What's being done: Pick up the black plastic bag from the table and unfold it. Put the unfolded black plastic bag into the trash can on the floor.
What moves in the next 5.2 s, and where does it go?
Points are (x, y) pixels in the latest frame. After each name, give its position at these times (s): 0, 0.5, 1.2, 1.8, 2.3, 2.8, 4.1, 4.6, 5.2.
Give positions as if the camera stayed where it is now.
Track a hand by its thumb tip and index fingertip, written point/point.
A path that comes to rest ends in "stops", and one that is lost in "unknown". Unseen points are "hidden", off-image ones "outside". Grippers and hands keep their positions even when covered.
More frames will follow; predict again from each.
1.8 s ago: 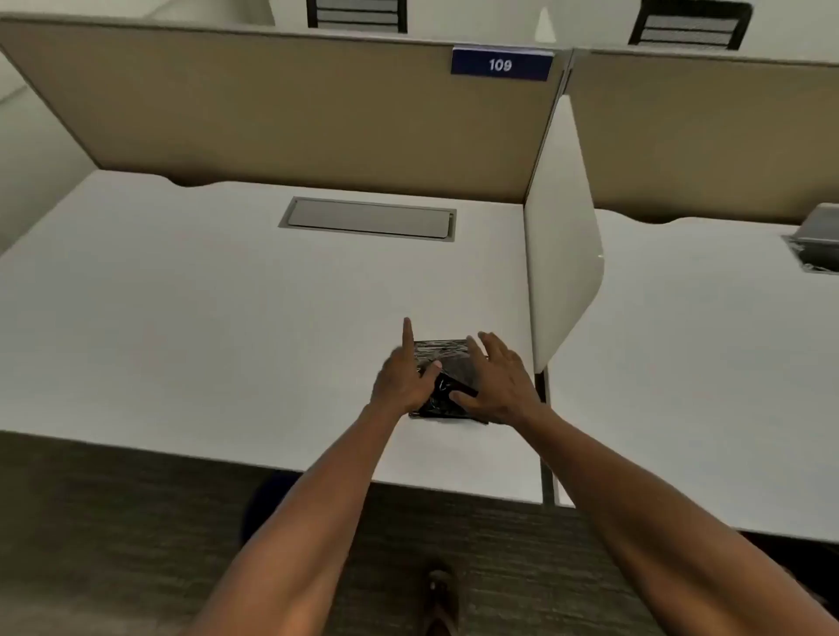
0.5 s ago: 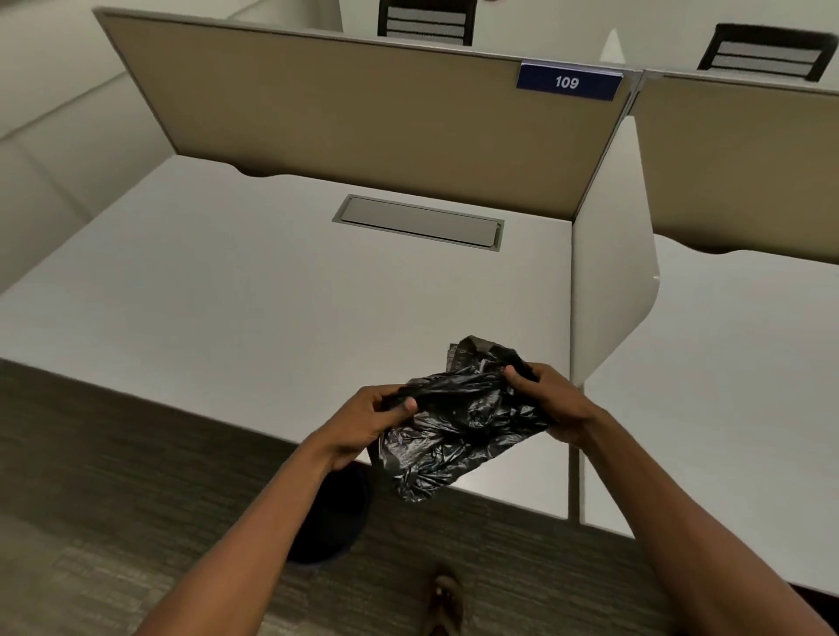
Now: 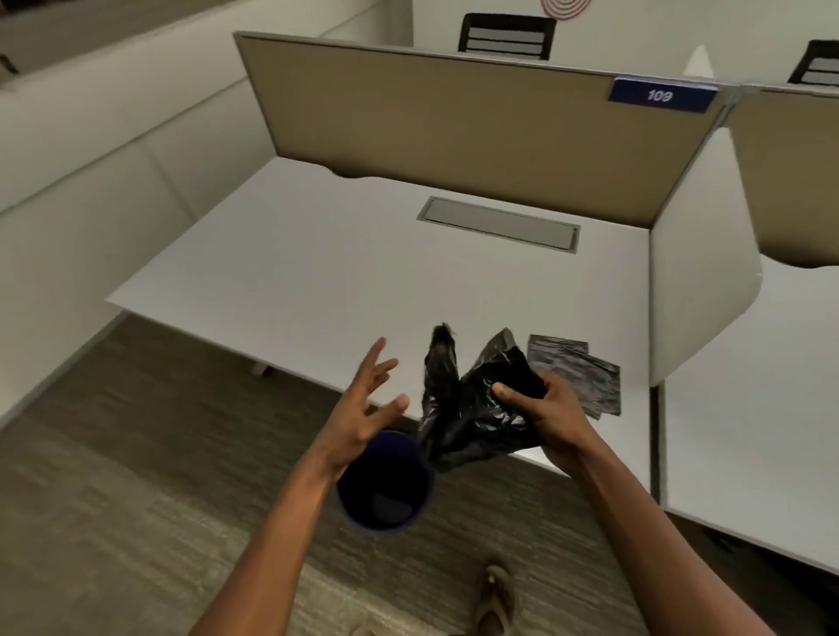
black plastic bag: (475, 407) (381, 456) (302, 545) (298, 566) (299, 561) (351, 523) (334, 500) (346, 502) (362, 460)
left hand: (410, 399)/(387, 340) (274, 455)/(280, 451) (225, 530)/(188, 483) (217, 568)/(216, 545) (309, 552)/(274, 496) (279, 536)/(278, 522) (269, 517)/(273, 506) (292, 487)/(267, 467) (339, 516)/(301, 437)
right hand: (495, 389)/(492, 381) (427, 404)/(427, 392) (338, 484)/(346, 490) (361, 509)/(339, 501) (312, 540)/(292, 538) (400, 500)/(382, 500) (411, 450)/(398, 444) (422, 432)/(417, 432) (442, 466)/(440, 461)

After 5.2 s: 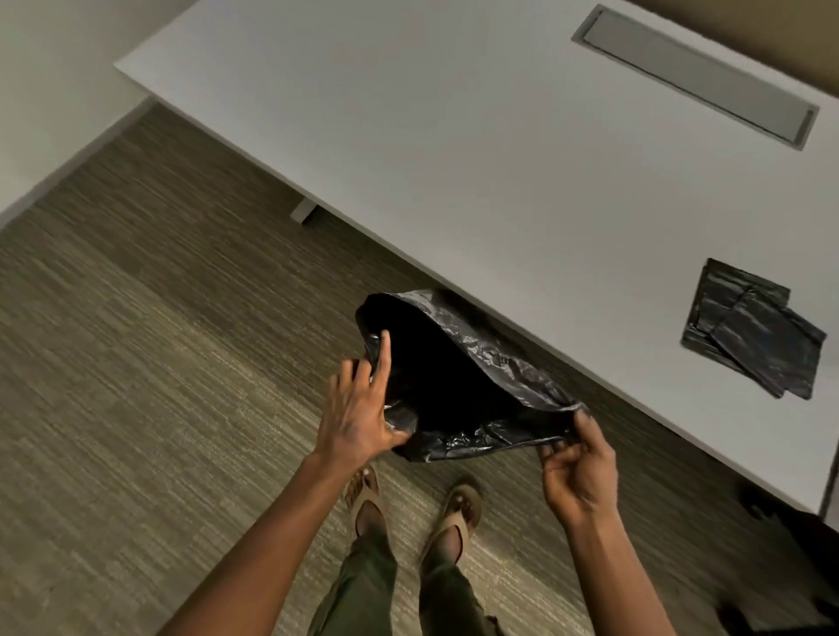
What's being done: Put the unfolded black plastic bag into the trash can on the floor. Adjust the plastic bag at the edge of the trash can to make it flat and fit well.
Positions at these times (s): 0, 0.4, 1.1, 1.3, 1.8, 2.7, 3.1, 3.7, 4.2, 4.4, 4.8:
black plastic bag: (456, 380) (438, 421) (440, 381) (434, 392) (433, 354) (431, 356) (435, 356) (438, 371) stops
left hand: (412, 438)/(379, 332) (400, 466)/(379, 397) (374, 360)/(368, 348) (376, 374)/(379, 358) (384, 333)/(388, 331) (372, 347)/(371, 342) (413, 366)/(412, 337) (398, 415)/(401, 403) (384, 420)/(390, 418) (383, 412)/(386, 408) (380, 393)/(383, 396)
right hand: (565, 415)/(569, 411) (510, 443)/(504, 442) (513, 365)/(505, 376) (492, 373)/(496, 373) (492, 343)/(486, 337) (480, 350)/(482, 346) (462, 377)/(466, 346) (467, 424)/(476, 414) (463, 439)/(460, 427) (460, 435)/(459, 428) (452, 437)/(456, 427)

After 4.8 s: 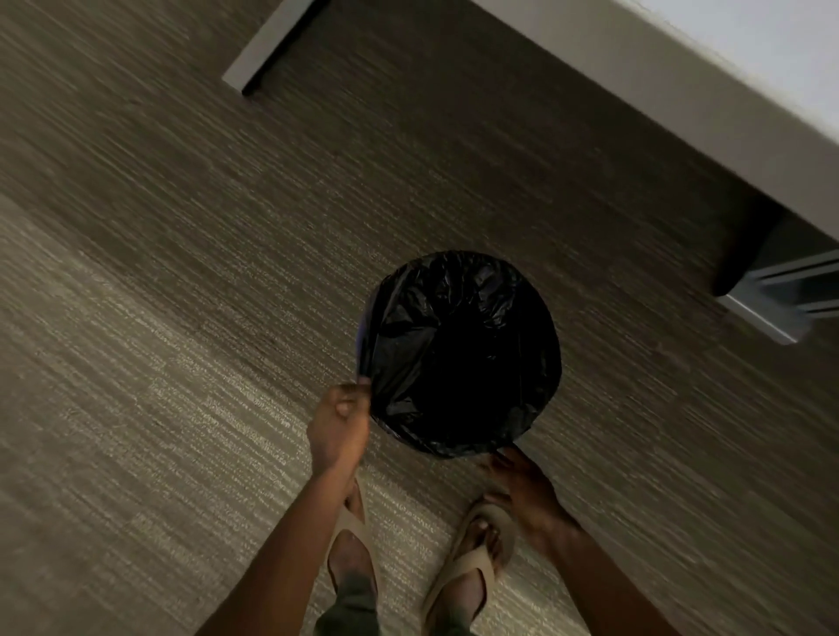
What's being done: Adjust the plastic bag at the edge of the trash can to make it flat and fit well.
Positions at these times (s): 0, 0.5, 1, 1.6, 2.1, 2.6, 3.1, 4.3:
black plastic bag: (460, 354) (459, 353) (461, 351) (456, 349) (455, 352) (457, 350) (433, 335) (295, 204)
round blue trash can: (458, 355) (458, 355) (458, 355) (458, 355) (458, 355) (458, 355) (431, 336) (287, 204)
left hand: (360, 387)/(365, 394) (316, 395)/(316, 383) (367, 313)/(366, 318) (388, 296)/(379, 298) (413, 267)/(405, 261) (374, 361)/(352, 348) (342, 362)/(338, 346) (209, 222)/(187, 224)
right hand: (487, 462)/(492, 438) (497, 451)/(496, 427) (554, 346)/(542, 346) (550, 320)/(552, 330) (510, 291)/(529, 273) (550, 384)/(549, 379) (530, 363)/(526, 357) (378, 212)/(396, 198)

